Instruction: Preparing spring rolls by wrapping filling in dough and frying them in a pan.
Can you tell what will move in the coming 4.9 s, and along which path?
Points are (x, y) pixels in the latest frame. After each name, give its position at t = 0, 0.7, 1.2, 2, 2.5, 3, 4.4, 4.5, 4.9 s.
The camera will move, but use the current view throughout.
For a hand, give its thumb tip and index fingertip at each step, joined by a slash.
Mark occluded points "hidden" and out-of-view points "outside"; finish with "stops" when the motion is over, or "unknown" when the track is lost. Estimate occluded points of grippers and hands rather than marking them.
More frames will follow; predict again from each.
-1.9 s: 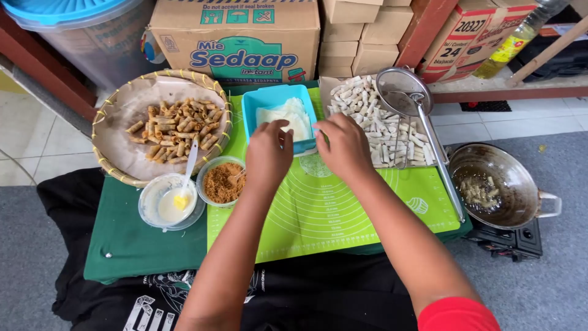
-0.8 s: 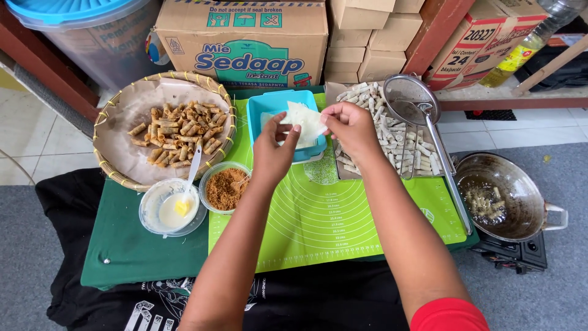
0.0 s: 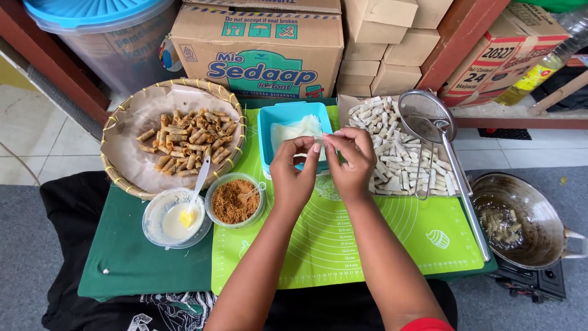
triangular spring roll wrapper: (311, 134) (314, 148) (315, 150) stops
left hand: (317, 145)/(313, 142) (311, 151)/(311, 149) (312, 155)/(311, 151) stops
right hand: (327, 138)/(322, 135) (322, 150)/(318, 148) (321, 151)/(317, 149) (320, 153)/(317, 150) (322, 153)/(316, 150) stops

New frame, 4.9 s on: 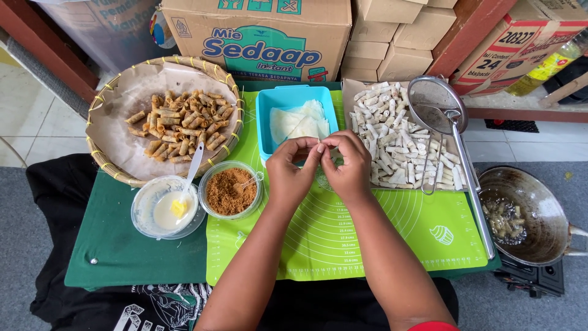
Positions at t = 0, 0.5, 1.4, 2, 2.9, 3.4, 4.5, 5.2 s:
triangular spring roll wrapper: (319, 142) (320, 141) (318, 136) (317, 130) (322, 132) (330, 130) (328, 139) (355, 125)
left hand: (320, 146)/(317, 144) (317, 144)/(316, 143) (313, 142)/(313, 140) (292, 138)/(296, 135) (311, 139)/(308, 136) (305, 138)/(305, 137) (297, 138)/(299, 136) (303, 143)/(273, 113)
right hand: (325, 144)/(322, 144) (328, 142)/(325, 142) (333, 139)/(327, 133) (344, 132)/(338, 129) (325, 140)/(320, 139) (344, 132)/(338, 137) (350, 129)/(343, 130) (367, 129)/(360, 136)

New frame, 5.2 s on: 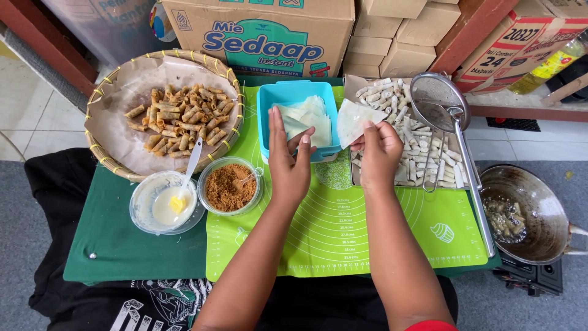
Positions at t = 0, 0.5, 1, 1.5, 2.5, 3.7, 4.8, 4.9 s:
triangular spring roll wrapper: (356, 120) (331, 147) (318, 178) (304, 223) (282, 237) stops
small clear plastic spoon: (248, 178) (248, 178) (248, 178) (248, 178) (247, 178) (243, 170) (254, 172) (259, 171)
left hand: (303, 138)/(273, 107) (316, 140)/(314, 122) (308, 167)/(303, 148) (295, 220)/(299, 197) (248, 218)/(211, 172) (251, 210)/(208, 167) stops
right hand: (368, 124)/(361, 131) (336, 137)/(333, 147) (326, 155)/(319, 157) (319, 190)/(314, 185) (258, 178)/(264, 177) (252, 167)/(246, 169) (271, 167)/(266, 169) (277, 166)/(273, 169)

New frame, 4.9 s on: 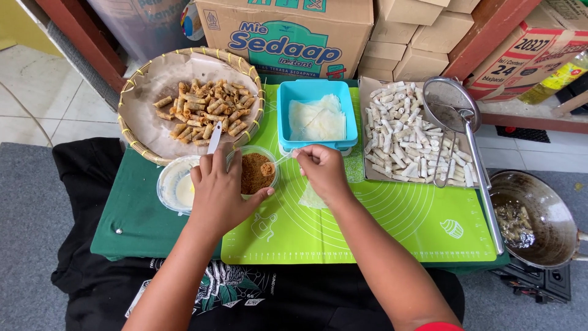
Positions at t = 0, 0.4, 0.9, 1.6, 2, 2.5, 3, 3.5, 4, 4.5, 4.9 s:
triangular spring roll wrapper: (311, 197) (311, 197) (327, 193) (328, 191) (329, 190) (329, 190) (330, 190) (329, 192) (329, 197) stops
small clear plastic spoon: (278, 161) (322, 171) (336, 180) (336, 182) (335, 182) (337, 180) (341, 179) (341, 176) (310, 157) (269, 160) (270, 159)
clear plastic cup of white paste: (177, 186) (177, 186) (177, 186) (177, 186) (177, 186) (177, 186) (177, 186) (177, 186) (177, 186) (192, 182) (187, 176)
pastry brush with yellow bristles: (214, 140) (214, 140) (214, 140) (214, 140) (214, 140) (214, 140) (214, 140) (214, 140) (214, 140) (210, 158) (205, 150)
left hand: (272, 191)/(238, 153) (305, 198)/(307, 191) (313, 209)/(306, 189) (315, 208)/(309, 190) (317, 211)/(312, 190) (318, 212)/(310, 193) (324, 215)/(317, 189) (323, 214)/(318, 190) (259, 190)/(228, 141) (215, 211)/(158, 149) (210, 203)/(155, 148)
right hand: (297, 155)/(293, 157) (341, 168)/(337, 168) (353, 177)/(350, 178) (354, 177)/(350, 176) (353, 177)/(349, 176) (354, 177)/(351, 177) (358, 176)/(354, 177) (360, 175)/(356, 174) (332, 159)/(326, 158) (281, 155)/(280, 158) (291, 149)/(291, 148)

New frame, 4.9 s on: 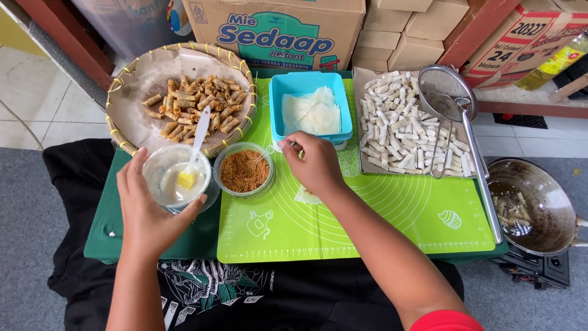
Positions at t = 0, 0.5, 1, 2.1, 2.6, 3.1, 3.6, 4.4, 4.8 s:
clear plastic cup of white paste: (177, 176) (278, 168) (289, 172) (286, 168) (287, 169) (288, 170) (277, 169) (186, 179) (188, 182)
pastry brush with yellow bristles: (196, 148) (295, 148) (308, 159) (344, 135) (333, 139) (339, 149) (340, 147) (354, 137) (348, 141)
left hand: (203, 202)/(142, 148) (286, 201)/(264, 130) (301, 201)/(272, 133) (299, 199)/(262, 130) (300, 199)/(264, 131) (301, 199)/(266, 132) (291, 198)/(253, 132) (209, 207)/(152, 154) (209, 212)/(170, 160)
right hand: (285, 145)/(285, 143) (298, 134)/(298, 132) (307, 152)/(307, 153) (361, 120)/(354, 112) (361, 123)/(353, 122) (358, 133)/(352, 129) (361, 133)/(350, 129) (387, 124)/(379, 119) (381, 126)/(372, 122)

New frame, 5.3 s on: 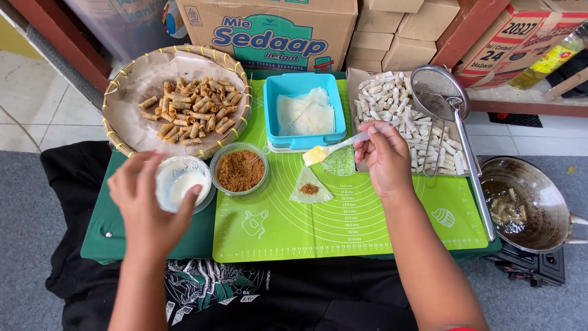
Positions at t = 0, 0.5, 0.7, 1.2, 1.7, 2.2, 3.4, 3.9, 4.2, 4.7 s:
pastry brush with yellow bristles: (340, 145) (338, 154) (334, 156) (339, 152) (340, 154) (342, 155) (276, 142) (212, 169) stops
left hand: (198, 187)/(163, 157) (299, 199)/(295, 181) (303, 202)/(297, 182) (306, 204)/(298, 185) (306, 204)/(298, 186) (306, 205)/(298, 186) (184, 161)/(179, 141) (141, 163)/(138, 149) (146, 161)/(139, 149) (150, 161)/(136, 142)
right hand: (370, 130)/(362, 129) (358, 142)/(351, 141) (353, 144)/(347, 143) (361, 140)/(354, 139) (360, 142)/(352, 142) (361, 144)/(354, 143) (303, 133)/(297, 126) (229, 159)/(220, 157) (233, 162)/(225, 142) (272, 149)/(261, 136)

